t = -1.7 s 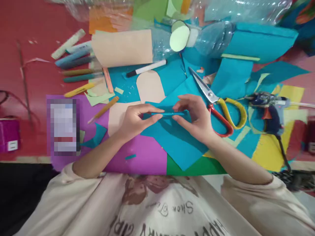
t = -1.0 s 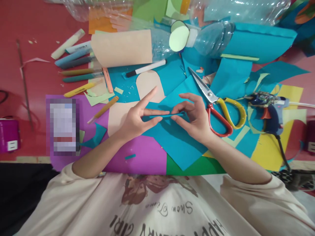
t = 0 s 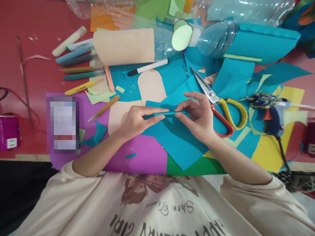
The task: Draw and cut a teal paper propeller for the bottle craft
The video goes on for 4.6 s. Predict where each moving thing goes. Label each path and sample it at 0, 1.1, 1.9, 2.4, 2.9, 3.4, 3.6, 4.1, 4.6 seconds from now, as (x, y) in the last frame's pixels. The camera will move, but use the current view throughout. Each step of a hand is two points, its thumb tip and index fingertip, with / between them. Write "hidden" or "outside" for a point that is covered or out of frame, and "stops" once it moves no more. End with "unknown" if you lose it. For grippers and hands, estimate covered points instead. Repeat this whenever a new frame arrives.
thin rolled teal paper tube: (170, 113) (171, 114) (171, 114) (168, 110) (168, 112) (152, 88) stops
small teal paper sheet: hidden hidden hidden hidden hidden (158, 118) (162, 121) (166, 126) (167, 128)
left hand: (167, 119)/(169, 113) (165, 116)/(165, 114) (165, 116)/(166, 114) (165, 114)/(166, 106) (166, 115)/(168, 110) (146, 92)/(148, 79) (157, 104)/(159, 97) (164, 114)/(166, 110) (164, 116)/(168, 109)
right hand: (175, 115)/(183, 98) (175, 120)/(166, 113) (174, 121)/(167, 115) (175, 114)/(170, 109) (174, 114)/(169, 113) (168, 113)/(167, 105) (174, 110)/(171, 112) (171, 112)/(172, 112) (174, 112)/(170, 111)

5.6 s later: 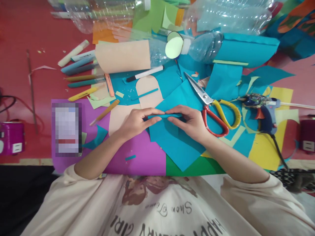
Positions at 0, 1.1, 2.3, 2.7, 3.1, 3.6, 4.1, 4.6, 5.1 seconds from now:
left hand: (163, 118)/(165, 115) (163, 117)/(162, 116) (162, 118)/(164, 115) (161, 116)/(162, 115) (164, 121)/(165, 119) (159, 115)/(160, 113) (158, 111)/(158, 110) (158, 113)/(160, 112) (163, 118)/(164, 117)
right hand: (166, 118)/(163, 116) (166, 118)/(165, 117) (168, 114)/(166, 115) (168, 114)/(166, 115) (165, 119)/(163, 121) (170, 113)/(168, 113) (173, 111)/(169, 111) (169, 115)/(166, 113) (167, 118)/(164, 119)

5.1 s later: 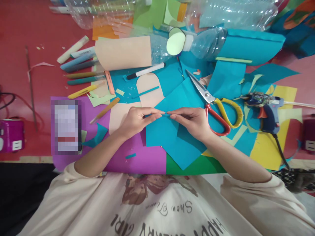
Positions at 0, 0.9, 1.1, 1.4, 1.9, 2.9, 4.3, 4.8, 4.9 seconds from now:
small teal paper sheet: (162, 128) (163, 126) (163, 127) (164, 127) (165, 125) (165, 123) (165, 127) stops
left hand: (164, 116)/(165, 116) (163, 116)/(165, 113) (164, 116)/(166, 113) (163, 117)/(166, 115) (163, 116)/(164, 114) (162, 113)/(158, 112) (162, 114)/(164, 115) stops

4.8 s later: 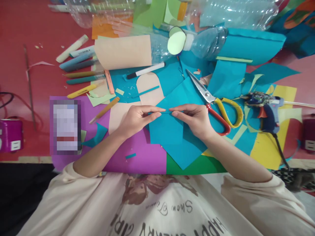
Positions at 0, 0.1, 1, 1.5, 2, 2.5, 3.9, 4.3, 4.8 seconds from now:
right hand: (169, 114)/(168, 112) (169, 114)/(168, 112) (166, 117)/(165, 117) (166, 116)/(164, 117) (164, 118)/(164, 121) (164, 117)/(164, 117) (168, 115)/(166, 116) stops

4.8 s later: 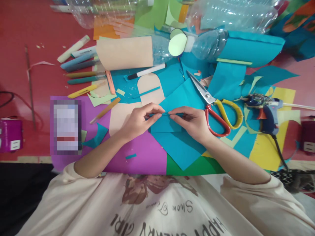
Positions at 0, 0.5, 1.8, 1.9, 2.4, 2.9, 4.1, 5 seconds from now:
small teal paper sheet: (166, 122) (166, 122) (175, 122) (174, 122) (173, 120) (172, 121) (170, 120) (166, 118)
left hand: (162, 115)/(165, 114) (161, 114)/(163, 114) (170, 144)/(174, 103) (170, 143)/(172, 103) (169, 141)/(170, 103) (170, 142)/(168, 102) (170, 139)/(168, 101) (166, 119)/(162, 120)
right hand: (169, 116)/(167, 117) (169, 114)/(167, 115) (169, 114)/(166, 121) (169, 116)/(166, 123) (171, 114)/(183, 126) (164, 122)/(173, 130) (166, 121)/(166, 129) (163, 123)/(175, 131)

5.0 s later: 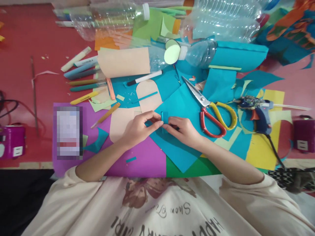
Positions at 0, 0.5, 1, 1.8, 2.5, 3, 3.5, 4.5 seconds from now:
small teal paper sheet: (164, 121) (160, 118) (162, 122) (157, 117) (161, 120) (161, 120) (160, 119) (156, 112)
blue hot glue gun: (259, 109) (260, 110) (291, 107) (206, 110) (200, 114) (200, 114) (199, 115) (194, 118)
left hand: (164, 122)/(160, 123) (161, 117)/(156, 120) (162, 122)/(158, 121) (159, 116)/(153, 117) (161, 120)/(156, 121) (162, 121)/(156, 121) (162, 119)/(155, 120) (157, 111)/(151, 115)
right hand: (161, 126)/(173, 133) (252, 122)/(258, 112) (254, 111)/(271, 114) (193, 115)/(193, 118) (186, 122)/(188, 124) (186, 122)/(189, 124) (185, 123)/(189, 125) (182, 126)/(188, 128)

